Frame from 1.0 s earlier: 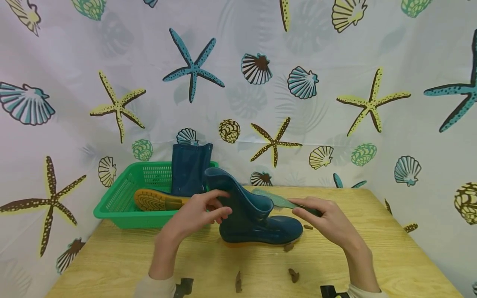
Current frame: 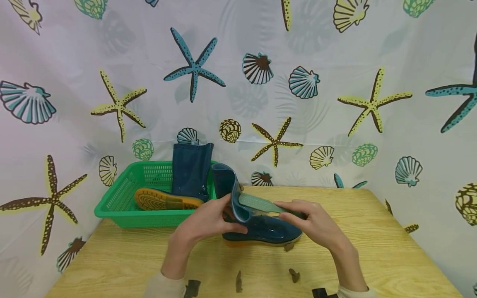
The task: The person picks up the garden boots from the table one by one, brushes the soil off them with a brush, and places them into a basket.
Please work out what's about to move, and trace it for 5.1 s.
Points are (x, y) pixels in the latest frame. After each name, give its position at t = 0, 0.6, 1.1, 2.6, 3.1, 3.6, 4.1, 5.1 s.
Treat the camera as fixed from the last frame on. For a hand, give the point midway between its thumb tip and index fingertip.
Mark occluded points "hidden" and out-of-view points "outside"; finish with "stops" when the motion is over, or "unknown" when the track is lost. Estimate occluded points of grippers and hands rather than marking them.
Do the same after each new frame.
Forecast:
dark blue rubber boot: (244, 217) (246, 215) (249, 219) (222, 214) (224, 214) (240, 220) (242, 222) (238, 220)
green scrub brush: (273, 207) (275, 205) (279, 199) (290, 196) (297, 195) (299, 209) (307, 210) (295, 199)
left hand: (248, 212) (245, 206) (240, 196) (210, 183) (215, 182) (231, 188) (238, 185) (222, 185)
right hand: (277, 207) (279, 204) (282, 200) (295, 200) (302, 199) (307, 208) (315, 209) (301, 200)

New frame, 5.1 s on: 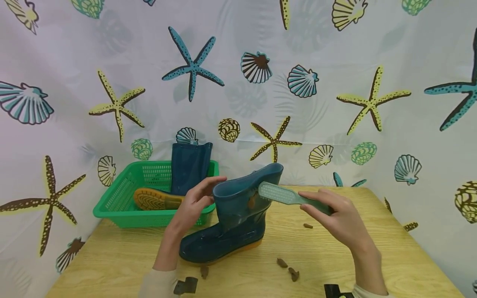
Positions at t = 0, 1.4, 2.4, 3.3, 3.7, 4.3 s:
green scrub brush: (294, 198) (275, 200) (282, 200) (278, 203) (279, 200) (281, 198)
left hand: (221, 184) (231, 188) stops
right hand: (300, 199) (282, 202) (289, 201) (284, 203) (287, 201) (288, 200)

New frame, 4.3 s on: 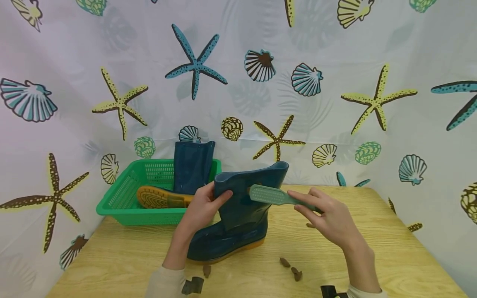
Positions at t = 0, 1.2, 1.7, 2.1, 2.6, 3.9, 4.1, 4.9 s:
green scrub brush: (285, 198) (286, 198) (278, 198) (282, 201) (275, 203) (281, 201) stops

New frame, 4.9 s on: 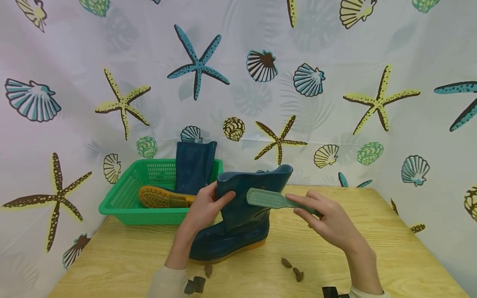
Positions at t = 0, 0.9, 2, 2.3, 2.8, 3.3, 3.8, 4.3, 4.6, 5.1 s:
green scrub brush: (282, 201) (282, 206) (288, 205) (284, 214) (293, 192) (281, 204) (300, 190) (301, 192) (301, 193) (306, 192)
left hand: (237, 187) (237, 187) (236, 186) (236, 186) (236, 186) (236, 186) (235, 185) (233, 206) (233, 212) (226, 206)
right hand: (292, 202) (290, 207) (296, 205) (292, 211) (301, 196) (290, 204) (307, 193) (309, 194) (309, 196) (314, 196)

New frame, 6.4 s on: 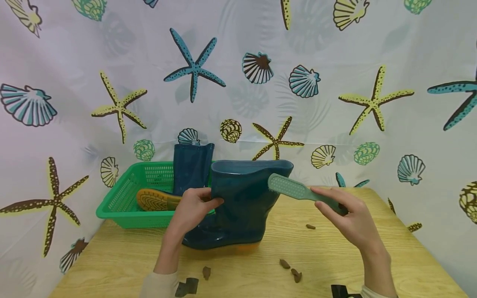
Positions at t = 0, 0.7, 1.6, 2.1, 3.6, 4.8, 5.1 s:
dark blue rubber boot: (237, 209) (231, 194) (201, 163) (189, 166) (178, 176) (176, 183) (176, 183)
left hand: (226, 197) (219, 180) (189, 147) (178, 143) (169, 160) (199, 178) (209, 184)

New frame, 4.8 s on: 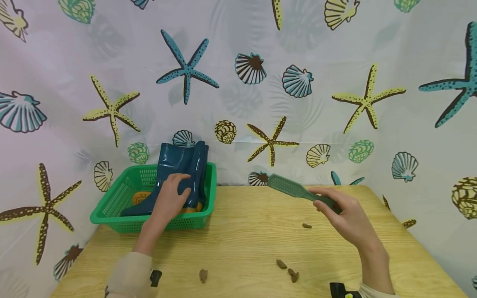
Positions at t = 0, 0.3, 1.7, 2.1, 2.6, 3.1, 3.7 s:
green scrub brush: (303, 192) (299, 201) (328, 224) (336, 227) (328, 231) (325, 231) (326, 236)
left hand: (194, 180) (203, 186) (214, 197) (219, 199) (225, 202) (228, 203) (229, 205)
right hand: (310, 196) (309, 204) (329, 220) (336, 225) (332, 236) (328, 234) (328, 238)

